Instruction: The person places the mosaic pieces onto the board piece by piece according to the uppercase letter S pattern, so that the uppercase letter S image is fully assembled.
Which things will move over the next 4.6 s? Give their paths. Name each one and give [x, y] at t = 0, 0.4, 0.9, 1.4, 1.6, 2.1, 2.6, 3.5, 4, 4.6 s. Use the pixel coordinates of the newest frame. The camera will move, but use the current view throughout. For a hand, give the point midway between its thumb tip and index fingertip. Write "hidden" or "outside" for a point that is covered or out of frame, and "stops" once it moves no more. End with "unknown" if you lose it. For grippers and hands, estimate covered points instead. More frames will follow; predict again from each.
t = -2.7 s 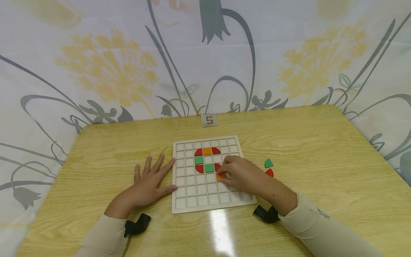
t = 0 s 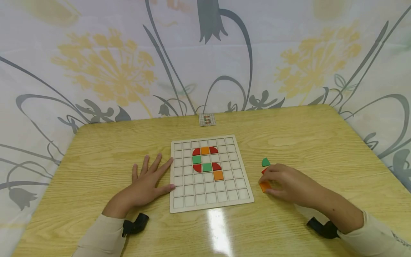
red quarter-circle tile: [264, 171] [267, 176] [267, 173] [266, 171] [265, 170] [246, 167] [225, 168] [221, 184] stops
right hand: [264, 189] [265, 181] [267, 175] [265, 173] [263, 173] [247, 169] [225, 171] [221, 185] stops

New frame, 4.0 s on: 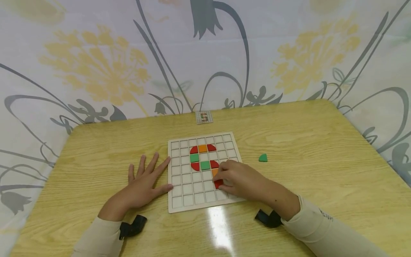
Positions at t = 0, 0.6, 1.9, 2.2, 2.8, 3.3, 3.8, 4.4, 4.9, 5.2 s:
right hand: [218, 185] [218, 185] [242, 160] [253, 155] [261, 157] [263, 159] [264, 160] [262, 160] stops

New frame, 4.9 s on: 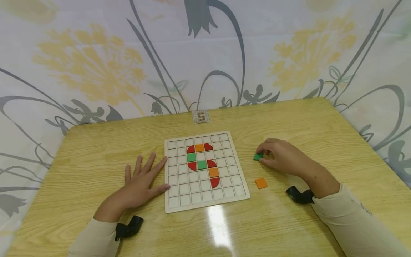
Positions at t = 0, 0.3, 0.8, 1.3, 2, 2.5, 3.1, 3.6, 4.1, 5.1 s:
green quarter-circle tile: [258, 156] [257, 155] [250, 153] [240, 151] [223, 158] [224, 161] [243, 153] stops
orange square tile: [261, 183] [261, 183] [261, 183] [261, 183] [261, 183] [261, 183] [261, 183] [260, 181] [241, 178] [205, 184]
right hand: [259, 158] [257, 157] [252, 155] [243, 154] [224, 159] [226, 162] [244, 155] [256, 181] [241, 181] [207, 185]

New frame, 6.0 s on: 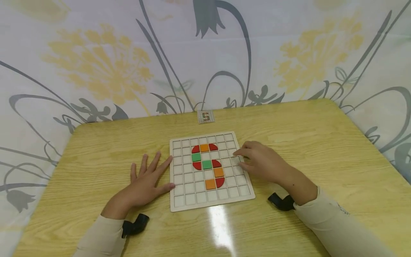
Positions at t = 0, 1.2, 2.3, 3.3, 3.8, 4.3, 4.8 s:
green quarter-circle tile: hidden [248, 155] [198, 186] [198, 185] [200, 188] [199, 183] [199, 183]
right hand: [237, 160] [248, 156] [199, 186] stops

